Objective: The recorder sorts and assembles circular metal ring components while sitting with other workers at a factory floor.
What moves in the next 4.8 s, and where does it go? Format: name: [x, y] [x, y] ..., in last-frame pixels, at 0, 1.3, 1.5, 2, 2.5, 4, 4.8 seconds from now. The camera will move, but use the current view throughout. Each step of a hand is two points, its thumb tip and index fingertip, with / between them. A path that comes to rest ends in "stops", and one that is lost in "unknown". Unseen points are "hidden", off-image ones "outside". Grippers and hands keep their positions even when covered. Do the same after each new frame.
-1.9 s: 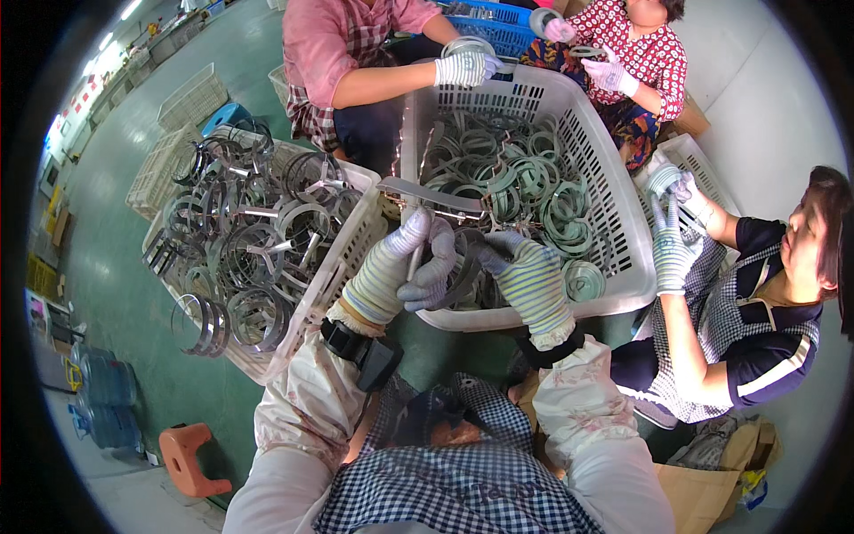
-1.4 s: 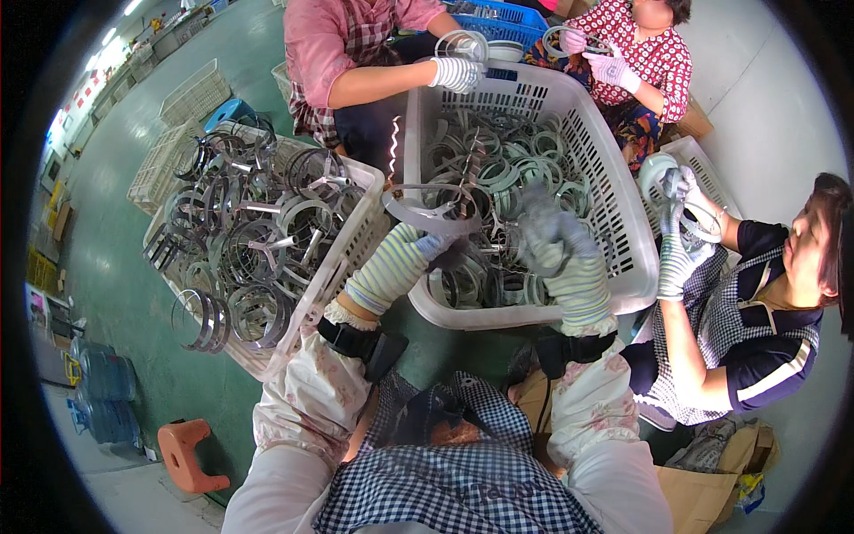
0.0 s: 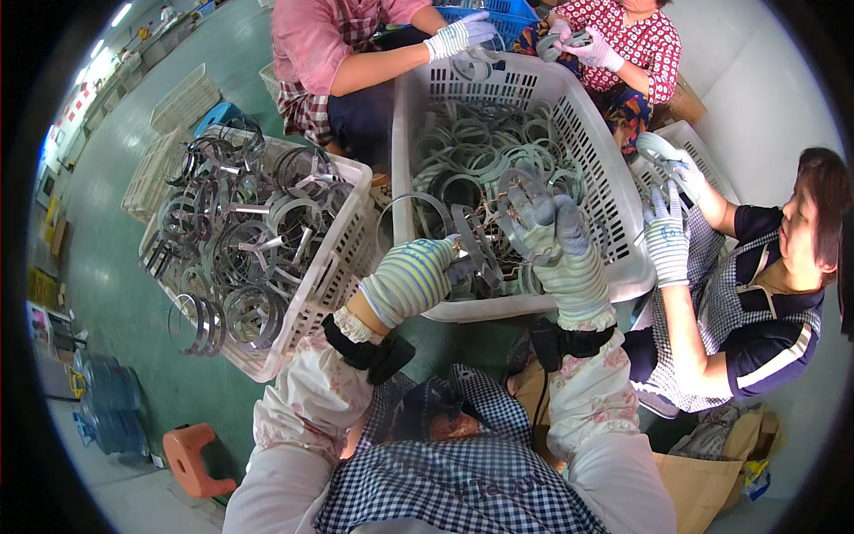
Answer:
metal wire rack with grey rings: [460, 238] [455, 202] [453, 195] [439, 185] [411, 185] [429, 167] [106, 294]
left hand: [456, 267]/[451, 260] [459, 236]/[466, 242] [451, 233]/[459, 254] [431, 223]/[448, 247] [425, 224]/[439, 229] [412, 226]/[409, 216] [142, 287]/[148, 284]
right hand: [546, 219]/[532, 214] [469, 256]/[498, 185] [526, 210]/[528, 172] [494, 222]/[494, 194] [551, 213]/[524, 205] [576, 196]/[551, 184] [519, 234]/[497, 227]

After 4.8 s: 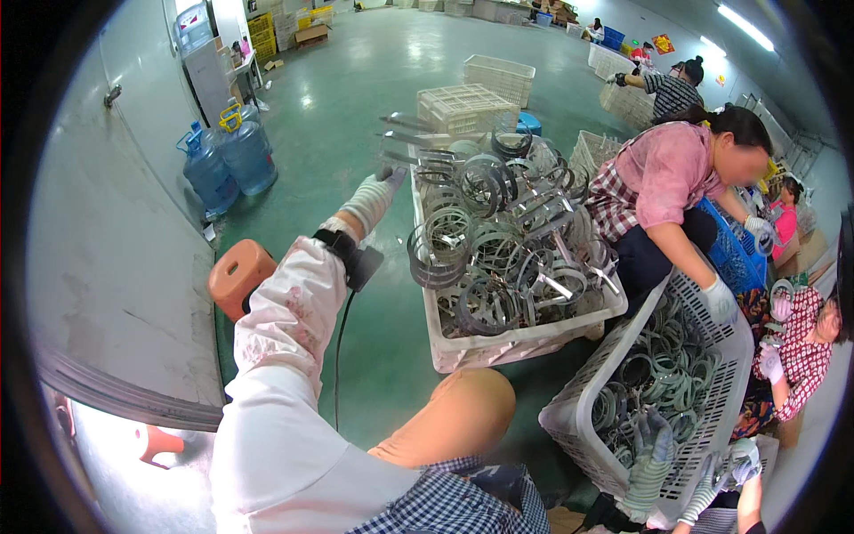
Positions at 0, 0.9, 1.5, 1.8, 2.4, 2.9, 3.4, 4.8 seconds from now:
metal wire rack with grey rings: [411, 144] [454, 153] [429, 188] [429, 188] [429, 188] [429, 188] hidden hidden
white crate full of ring racks: [510, 247] [510, 247] [504, 259] [498, 269] [432, 301] [393, 274] [411, 201] [350, 90]
left hand: [404, 169]/[405, 172] [442, 140]/[436, 143] [451, 313]/[434, 297] [417, 320]/[410, 302] [340, 370]/[331, 345] [323, 372]/[304, 349] [293, 293]/[281, 276] [310, 121]/[303, 123]
right hand: [669, 431]/[657, 416] [647, 413]/[632, 408] [617, 386]/[606, 371] [602, 364]/[603, 357] [557, 365]/[555, 356] [520, 322]/[521, 304] [486, 247]/[491, 235] [404, 105]/[407, 111]

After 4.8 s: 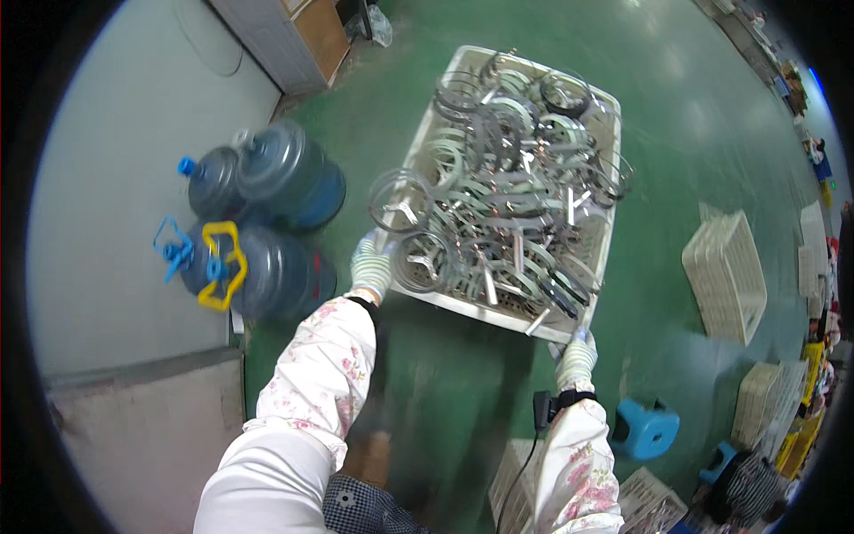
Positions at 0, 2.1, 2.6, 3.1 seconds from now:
white crate full of ring racks: [507, 194] outside outside outside
left hand: [391, 243]/[379, 231] outside outside outside
right hand: [580, 326]/[579, 324] outside outside outside

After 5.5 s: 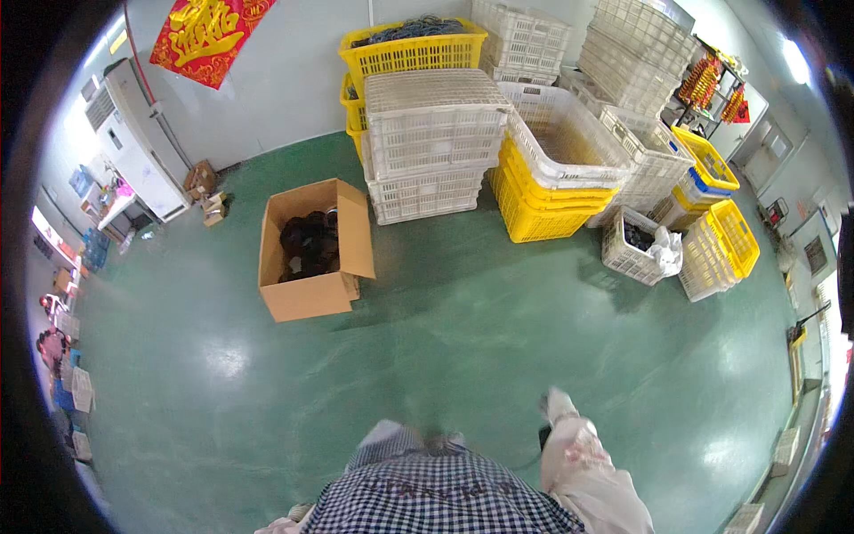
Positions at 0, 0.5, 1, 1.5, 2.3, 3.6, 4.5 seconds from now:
empty white plastic basket: [560, 138] [560, 138] [531, 127] [542, 86] [557, 118] [542, 102] [562, 108]
left hand: [319, 505]/[318, 501] [336, 331]/[333, 336] [443, 157]/[438, 159] [484, 98]/[477, 93] [467, 66]/[469, 70] [614, 157]/[618, 167] [642, 187]/[647, 197]
right hand: [541, 397]/[539, 393] [536, 210]/[533, 216] [549, 196]/[545, 202] [574, 181]/[573, 184] [584, 148]/[587, 159] [442, 175]/[436, 183] [471, 151]/[467, 154]

